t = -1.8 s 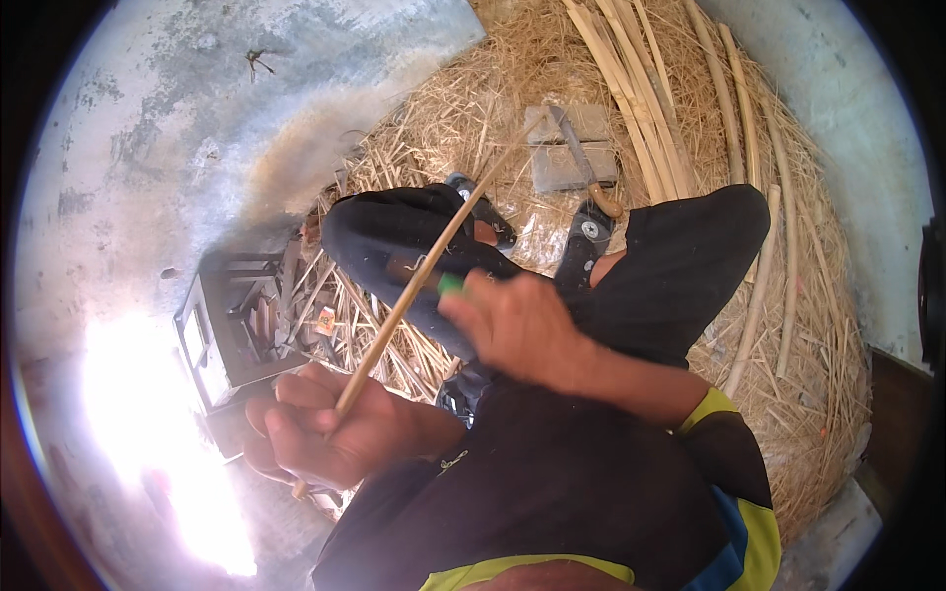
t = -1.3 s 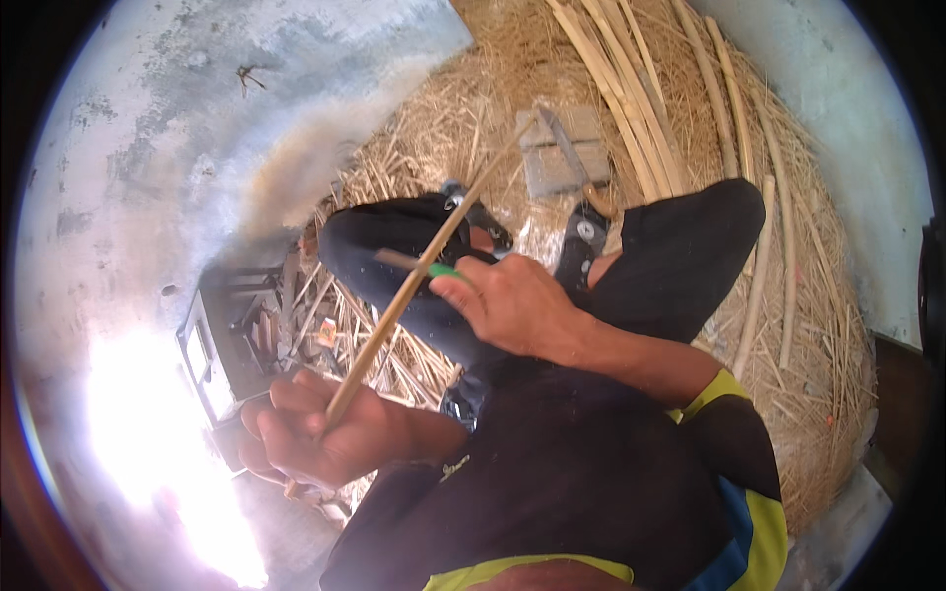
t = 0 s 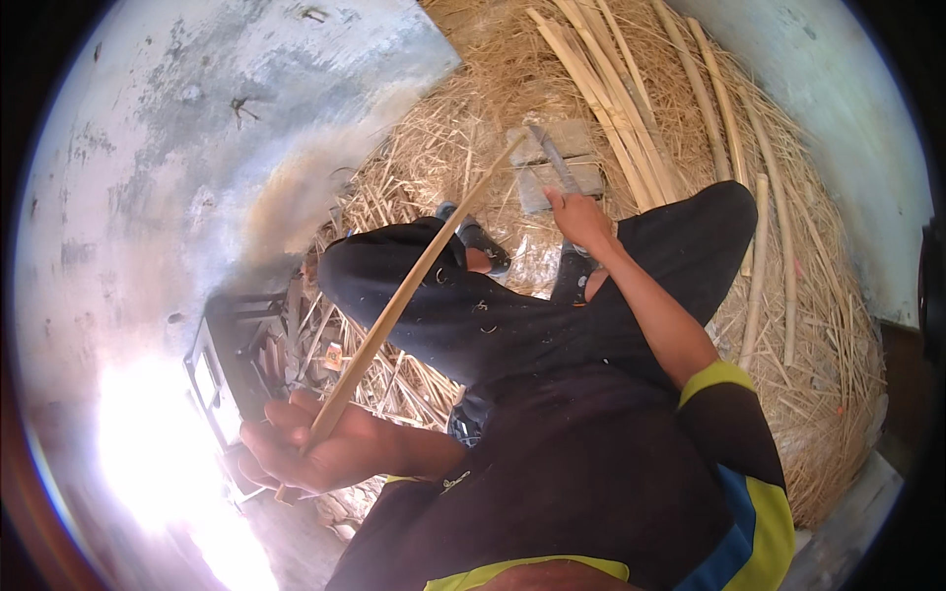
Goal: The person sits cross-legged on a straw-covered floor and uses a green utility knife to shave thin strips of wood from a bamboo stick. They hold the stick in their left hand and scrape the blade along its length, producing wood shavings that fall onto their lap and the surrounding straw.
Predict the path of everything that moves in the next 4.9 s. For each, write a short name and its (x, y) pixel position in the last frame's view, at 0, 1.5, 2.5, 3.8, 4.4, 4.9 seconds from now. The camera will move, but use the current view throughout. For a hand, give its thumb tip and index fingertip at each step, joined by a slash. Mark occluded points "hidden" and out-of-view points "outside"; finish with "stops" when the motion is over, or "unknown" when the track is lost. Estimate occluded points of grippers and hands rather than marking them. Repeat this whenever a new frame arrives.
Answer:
long bamboo strip: (414, 276) (377, 339) (398, 302) (400, 292) (409, 287) (404, 280)
green-handled utility knife: hidden (382, 359) (405, 311) (422, 267) (445, 234) (448, 230)
left hand: (254, 425)/(273, 432) (233, 480)/(306, 457) (235, 476)/(299, 453) (222, 447)/(286, 445) (233, 459)/(298, 453) (221, 450)/(289, 450)
right hand: (551, 189)/(565, 214) (389, 388)/(439, 374) (416, 326)/(451, 318) (428, 283)/(464, 284) (457, 239)/(482, 252) (441, 246)/(473, 254)

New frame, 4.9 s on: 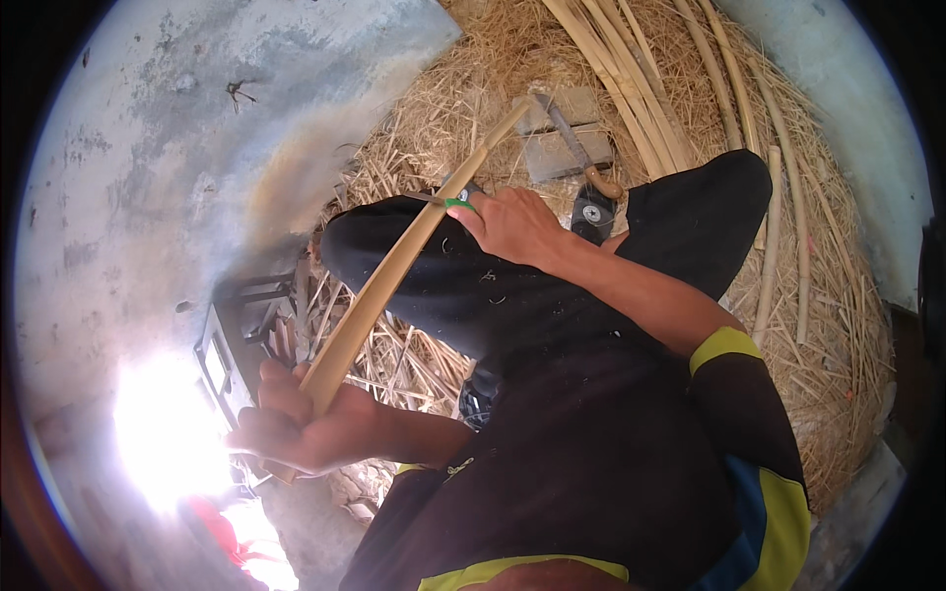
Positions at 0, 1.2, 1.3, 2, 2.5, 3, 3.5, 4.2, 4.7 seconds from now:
long bamboo strip: (405, 253) (419, 237) (421, 234) (416, 237) (414, 263) (435, 270) (448, 265) (443, 234) (421, 237)
green-handled utility knife: (452, 202) (477, 167) (494, 167) (505, 153) (498, 185) (487, 235) (484, 251) (486, 194) (518, 152)
left hand: (222, 439)/(292, 436) (231, 450)/(292, 430) (228, 447)/(291, 429) (234, 444)/(299, 437) (311, 530)/(346, 457) (417, 556)/(387, 470) (418, 556)/(398, 477) (333, 523)/(350, 472) (293, 501)/(336, 477)
right hand: (446, 218)/(479, 226) (488, 164)/(513, 188) (495, 165)/(518, 190) (505, 158)/(530, 174) (567, 140)/(576, 166) (493, 241)/(516, 258) (493, 251)/(504, 256) (491, 194)/(513, 216) (513, 164)/(541, 176)

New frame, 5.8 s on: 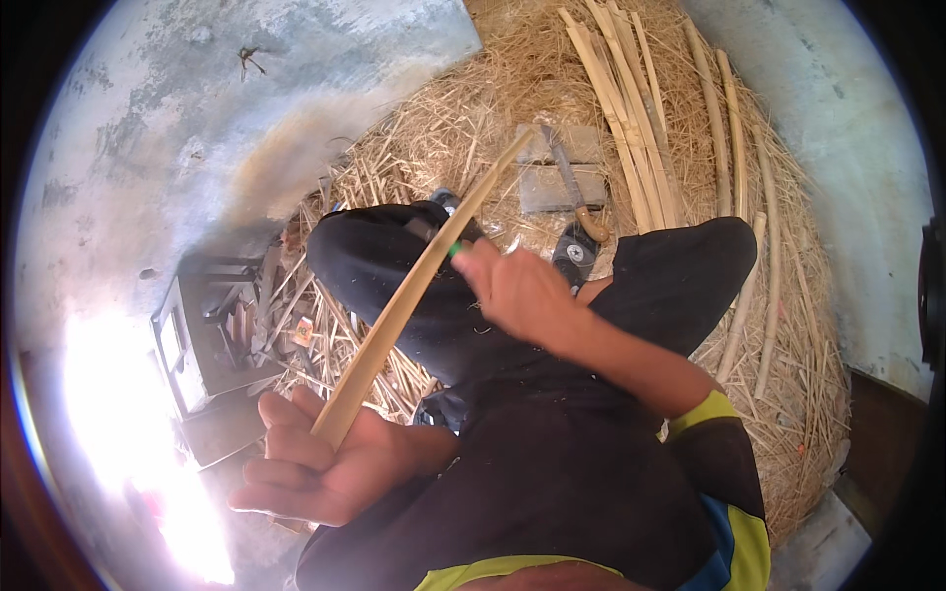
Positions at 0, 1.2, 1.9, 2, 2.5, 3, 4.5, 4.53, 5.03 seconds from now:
long bamboo strip: (421, 275) (427, 266) (441, 249) (431, 247) (447, 259) (435, 257) (436, 294) (436, 293) (444, 268)
green-handled utility knife: (454, 248) (451, 249) (514, 180) (503, 178) (578, 196) (636, 213) (479, 246) (469, 256) (531, 190)
left hand: (230, 495)/(305, 481) (239, 491)/(300, 470) (232, 496)/(295, 476) (230, 463)/(287, 437) (242, 500)/(314, 468) (206, 456)/(274, 445) (333, 541)/(348, 482) (333, 540)/(348, 483) (288, 533)/(318, 479)
right hand: (464, 261)/(488, 272) (456, 262)/(483, 267) (504, 196)/(523, 203) (511, 183)/(526, 188) (535, 192)/(535, 202) (595, 182)/(604, 188) (492, 252)/(505, 262) (490, 253)/(504, 264) (512, 207)/(526, 219)

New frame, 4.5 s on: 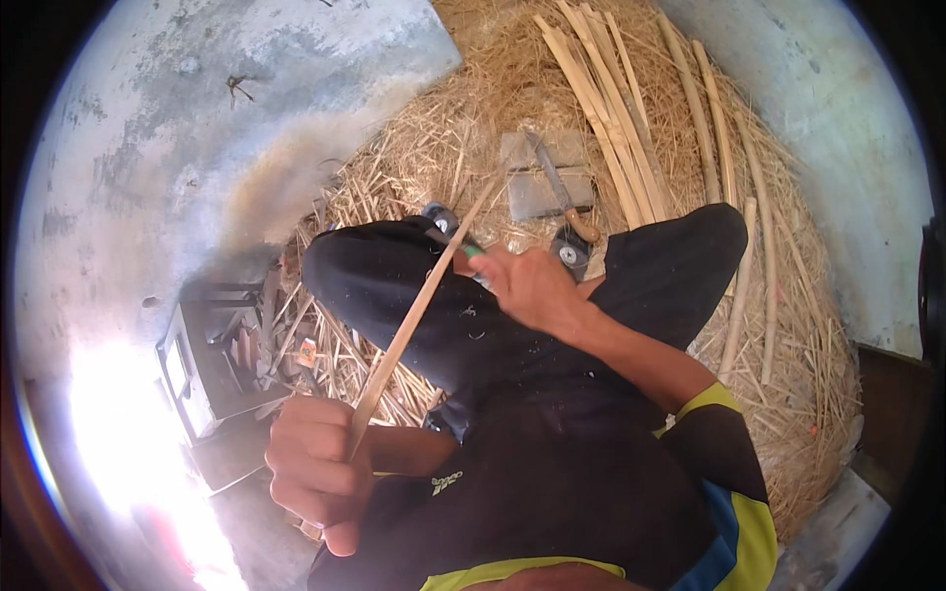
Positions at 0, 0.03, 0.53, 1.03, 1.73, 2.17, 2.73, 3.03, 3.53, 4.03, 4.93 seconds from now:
long bamboo strip: (424, 295) (424, 294) (432, 271) (420, 256) (415, 253) (406, 246) (407, 233) (399, 243) (399, 279) (395, 271) (391, 288)
green-handled utility knife: (469, 251) (460, 262) (518, 195) (548, 181) (514, 163) (523, 165) (499, 196) (479, 222) (428, 291) (437, 260) (493, 209)
left hand: (333, 540)/(349, 484) (333, 539)/(349, 485) (289, 533)/(320, 483) (244, 494)/(298, 482) (217, 473)/(272, 463) (210, 454)/(205, 427) (184, 439)/(234, 443) (208, 440)/(228, 439) (228, 474)/(303, 474) (222, 469)/(302, 470) (239, 486)/(308, 468)
right hand: (482, 256)/(497, 266) (479, 257)/(495, 268) (500, 212)/(515, 223) (552, 185)/(561, 203) (516, 171)/(531, 181) (526, 166)/(530, 182) (526, 156)/(540, 165) (598, 152)/(604, 167) (439, 301)/(459, 299) (452, 270)/(473, 266) (489, 215)/(507, 219)

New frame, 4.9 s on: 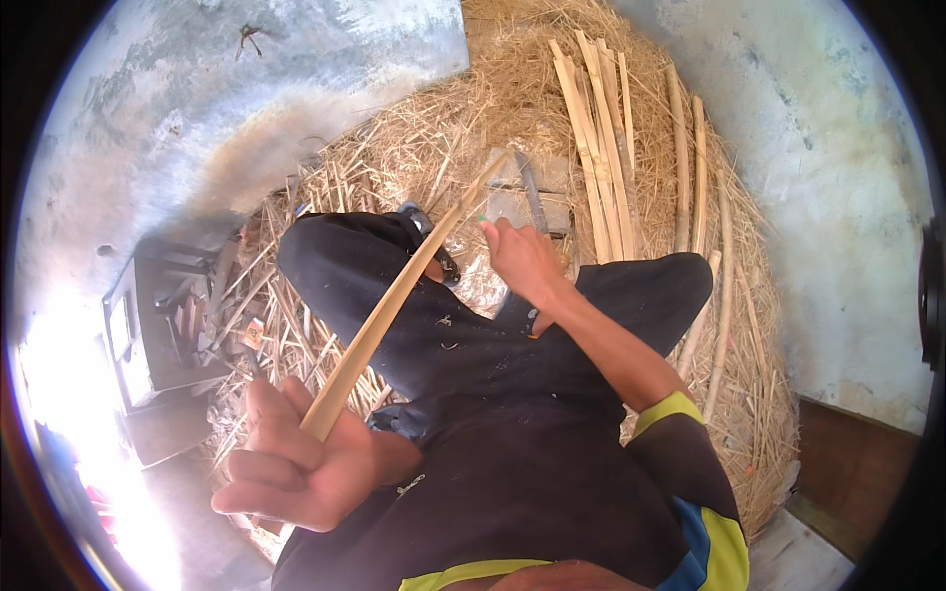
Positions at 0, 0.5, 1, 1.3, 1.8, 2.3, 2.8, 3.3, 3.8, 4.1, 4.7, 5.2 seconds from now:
long bamboo strip: (401, 288) (398, 287) (410, 292) (351, 314) (387, 298) (409, 298) (429, 273) (404, 273) (391, 317) (403, 306) (413, 307) (423, 306)
green-handled utility knife: (482, 222) (451, 227) (479, 234) (469, 248) (457, 257) (453, 245) (457, 250) (462, 257) (391, 337) (400, 323) (408, 312) (448, 256)
left hand: (212, 494)/(289, 475) (255, 533)/(308, 484) (321, 567)/(330, 491) (292, 550)/(323, 478) (279, 549)/(317, 484) (291, 555)/(321, 483) (267, 546)/(309, 482) (199, 485)/(272, 463) (197, 478)/(286, 473) (205, 483)/(295, 479) (214, 489)/(297, 476) (225, 495)/(309, 470)
right hand: (479, 227)/(492, 233) (463, 227)/(477, 232) (488, 247)/(498, 256) (475, 263)/(479, 277) (459, 281)/(475, 290) (470, 245)/(489, 251) (531, 209)/(536, 214) (484, 266)/(486, 279) (415, 336)/(439, 337) (417, 335)/(438, 324) (430, 313)/(446, 303) (460, 264)/(478, 271)

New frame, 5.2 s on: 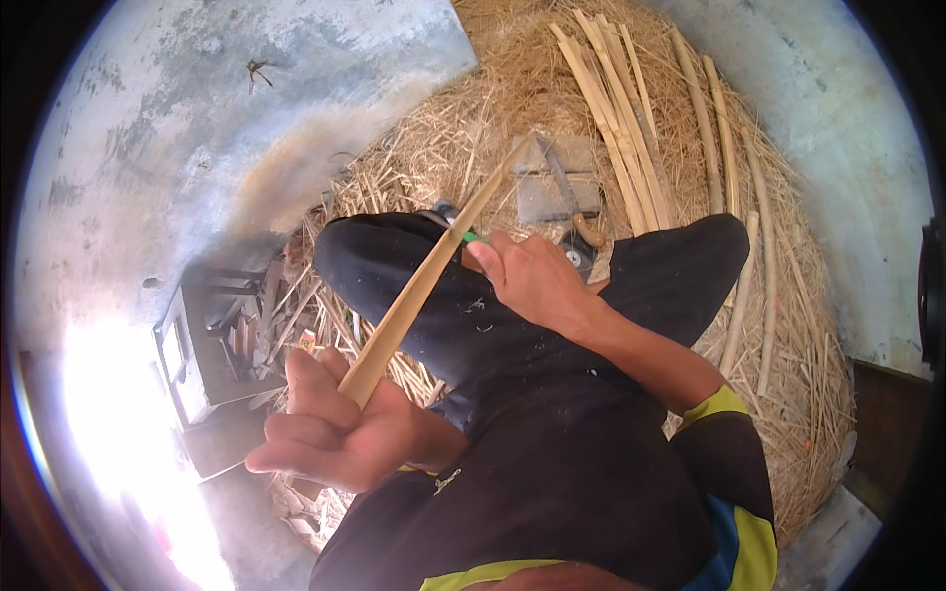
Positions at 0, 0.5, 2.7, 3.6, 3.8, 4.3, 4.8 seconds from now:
long bamboo strip: (429, 272) (442, 259) (435, 206) (407, 209) (399, 226) (373, 221) (432, 193)
green-handled utility knife: (470, 236) (492, 213) (644, 158) (534, 127) (530, 139) (528, 138) (612, 158)
left hand: (247, 452)/(329, 433) (256, 470)/(334, 442) (220, 397)/(252, 375) (137, 428)/(165, 410) (141, 407)/(155, 420) (154, 400)/(136, 458) (151, 415)/(214, 415)
right hand: (481, 241)/(503, 248) (496, 224)/(509, 234) (571, 138)/(578, 144) (540, 139)/(543, 134) (542, 149)/(545, 145) (533, 150)/(539, 145) (604, 166)/(609, 173)

